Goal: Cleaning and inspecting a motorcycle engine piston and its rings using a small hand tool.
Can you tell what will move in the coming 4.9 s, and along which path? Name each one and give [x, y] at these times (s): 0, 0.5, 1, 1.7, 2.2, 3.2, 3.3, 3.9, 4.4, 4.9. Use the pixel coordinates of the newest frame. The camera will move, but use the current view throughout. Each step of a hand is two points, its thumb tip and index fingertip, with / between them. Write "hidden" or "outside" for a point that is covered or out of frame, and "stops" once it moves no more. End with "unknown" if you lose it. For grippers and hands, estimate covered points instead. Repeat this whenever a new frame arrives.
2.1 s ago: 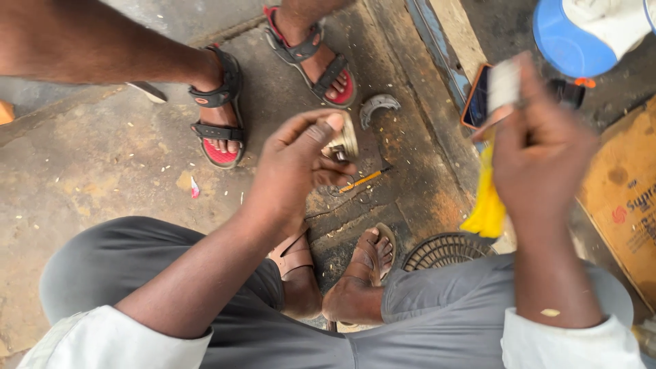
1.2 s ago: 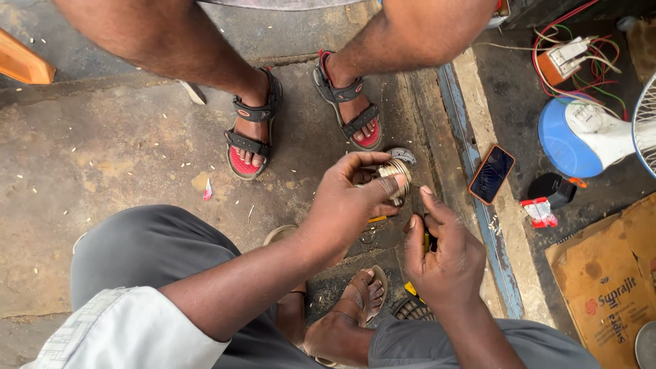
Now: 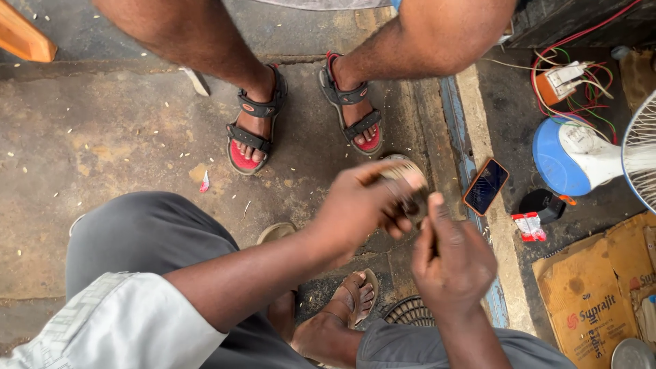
metal engine piston: [407, 187] [401, 184] [394, 211] [394, 209] [391, 210] [389, 204] [386, 202] [396, 205] [397, 206] [395, 210]
yellow utility knife: [430, 244] [444, 260] [419, 266] [406, 267] [398, 269] [405, 269] [403, 268] [421, 260] stops
left hand: [409, 175]/[419, 175] [402, 172]/[416, 160] [389, 172]/[407, 193] [389, 173]/[403, 188] [386, 173]/[402, 189] [387, 176]/[395, 181] [386, 176]/[393, 181] [393, 174]/[396, 183] [395, 175]/[398, 183] [394, 174]/[402, 186]
right hand: [428, 218]/[437, 197] [446, 218]/[460, 184] [424, 230]/[434, 204] [406, 234]/[415, 209] [408, 232]/[415, 207] [407, 226]/[414, 199] [407, 225]/[414, 198] [427, 221]/[436, 193] [421, 225]/[430, 196] [419, 226]/[429, 197]

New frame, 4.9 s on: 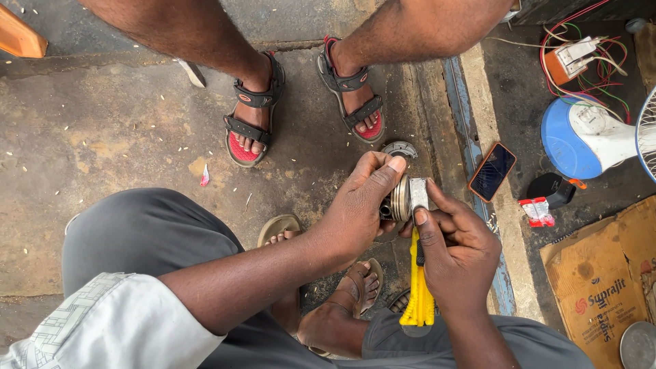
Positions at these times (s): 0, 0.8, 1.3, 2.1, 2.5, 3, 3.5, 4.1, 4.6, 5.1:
metal engine piston: [395, 200] [389, 200] [384, 198] [384, 203] [387, 208] [387, 206] [383, 205] [377, 202] [368, 209] [369, 205]
yellow utility knife: [418, 254] [424, 237] [426, 243] [419, 247] [439, 231] [434, 227] [431, 227] [416, 242] [380, 215] [384, 206]
left hand: [392, 162]/[401, 174] [392, 171]/[401, 177] [403, 166]/[403, 178] [396, 167]/[402, 181] [398, 169]/[405, 188] [394, 171]/[405, 187] [389, 167]/[402, 185] [381, 165]/[391, 182] [377, 170]/[383, 181] [372, 169]/[384, 183]
right hand: [420, 216]/[429, 185] [429, 211]/[432, 187] [405, 222]/[419, 207] [393, 228]/[407, 224] [410, 216]/[419, 209] [407, 214]/[420, 209] [407, 212]/[419, 208] [392, 221]/[406, 222] [387, 228]/[397, 226] [384, 225]/[396, 220]

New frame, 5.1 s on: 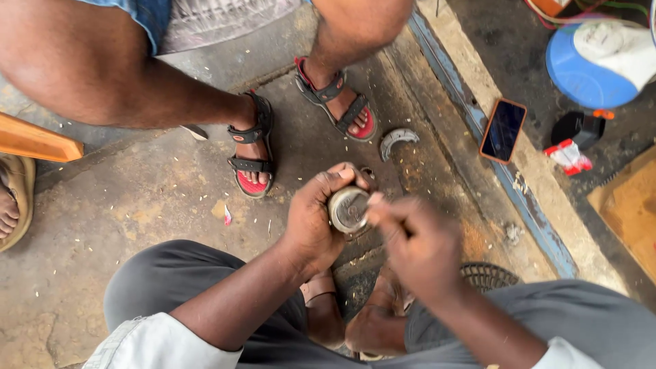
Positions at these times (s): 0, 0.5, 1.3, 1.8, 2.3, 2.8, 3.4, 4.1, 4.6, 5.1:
metal engine piston: [348, 209] [348, 208] [350, 215] [347, 212] [360, 196] [366, 181] [369, 180] [371, 174] [375, 173] [376, 176]
yellow utility knife: [359, 207] [396, 219] [385, 239] [381, 238] [421, 205] [409, 223] hidden hidden hidden hidden
left hand: [343, 175]/[358, 184] [342, 176]/[356, 185] [343, 177]/[359, 187] [340, 176]/[355, 185] [351, 173]/[375, 172] [358, 170]/[373, 154] [349, 164]/[372, 152] [388, 201]/[386, 152] [390, 198]/[387, 153] [388, 195]/[387, 164]
right hand: [364, 225]/[374, 217] [360, 224]/[369, 216] [367, 216]/[375, 215] [361, 220]/[367, 213] [394, 194]/[396, 180] [394, 205]/[397, 184] [395, 202]/[394, 185] [414, 197]/[405, 180] [410, 194]/[409, 174] [411, 194]/[405, 173]

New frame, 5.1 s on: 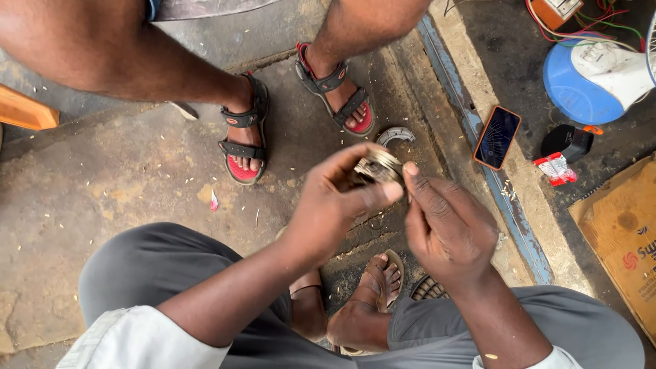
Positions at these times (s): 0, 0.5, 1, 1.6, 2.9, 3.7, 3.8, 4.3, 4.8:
metal engine piston: [378, 170] [371, 167] [375, 172] [365, 156] [380, 160] [384, 159] [389, 167] [388, 165] [390, 171]
left hand: [390, 190]/[389, 158] [381, 188]/[382, 150] [387, 188]/[387, 151] [371, 173]/[373, 141] [371, 166]/[365, 141] [381, 170]/[370, 147] [386, 176]/[377, 153] [373, 164]/[380, 154] [375, 164]/[391, 139]
right hand: [412, 190]/[409, 168] [413, 197]/[396, 169] [410, 192]/[401, 163] [413, 187]/[398, 159] [425, 185]/[418, 166] [422, 184]/[414, 163] [422, 184]/[413, 164] [425, 184]/[416, 169] [426, 187]/[413, 172]

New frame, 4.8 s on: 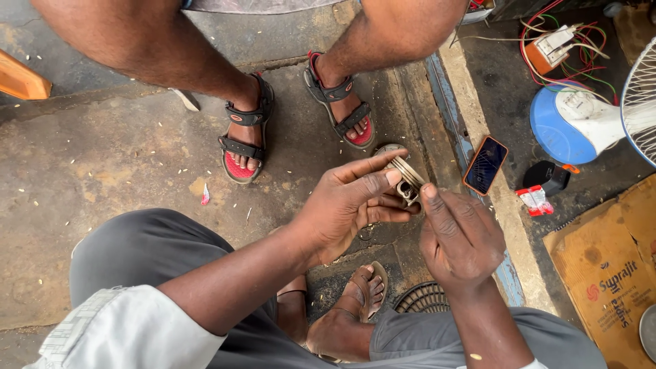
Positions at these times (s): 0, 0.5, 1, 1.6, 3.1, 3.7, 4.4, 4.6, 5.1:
metal engine piston: [404, 180] [404, 181] [405, 172] [399, 179] [395, 177] [391, 180] [374, 176] [377, 186] [373, 196]
yellow utility knife: hidden hidden hidden hidden hidden hidden [445, 211] [460, 221] [463, 221]
left hand: [392, 173]/[406, 151] [393, 177]/[410, 156] [386, 163]/[412, 173] [388, 170]/[406, 178] [400, 193]/[393, 164] [392, 199]/[389, 169] [376, 180]/[377, 162] [367, 165]/[391, 171] [342, 153]/[402, 193]
right hand: [434, 200]/[428, 184] [433, 200]/[424, 189] [437, 198]/[432, 185] [439, 202]/[430, 179] [429, 200]/[421, 178] [427, 209]/[415, 186] [427, 196]/[450, 171] [432, 203]/[446, 191] [425, 213]/[438, 207]

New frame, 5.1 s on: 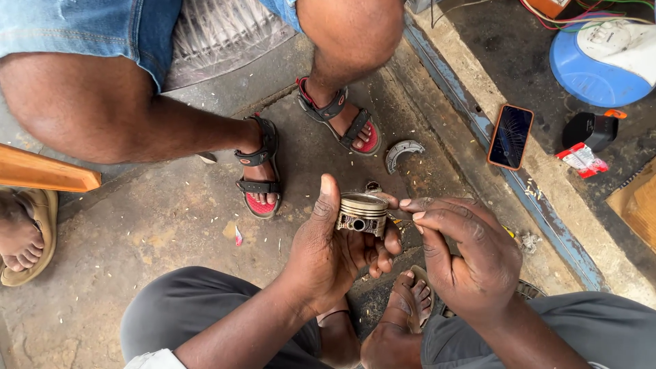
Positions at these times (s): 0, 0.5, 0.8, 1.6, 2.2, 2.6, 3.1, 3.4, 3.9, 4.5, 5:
metal engine piston: [362, 214] [367, 216] [375, 220] [388, 213] [378, 206] [391, 206] [388, 210] [379, 213] [387, 213] [378, 221] [378, 228]
yellow utility knife: [456, 223] [469, 226] [471, 232] [482, 228] [462, 241] [469, 230] [463, 221] [465, 225] [469, 231] [512, 232] [512, 235]
left hand: [319, 180]/[393, 203] [326, 186]/[396, 207] [341, 200]/[395, 209] [375, 225]/[397, 186] [406, 241]/[383, 178] [366, 204]/[386, 165] [394, 237]/[390, 172] [399, 242]/[381, 168] [400, 251]/[384, 163] [406, 259]/[399, 202] [410, 263]/[402, 204]
right hand: [417, 221]/[425, 214] [417, 224]/[414, 209] [415, 230]/[411, 214] [432, 223]/[431, 212] [425, 220]/[429, 206] [436, 213]/[442, 201] [434, 222]/[437, 207] [429, 222]/[430, 209] [437, 220]/[440, 209] [429, 232]/[425, 225] [434, 232]/[427, 223]

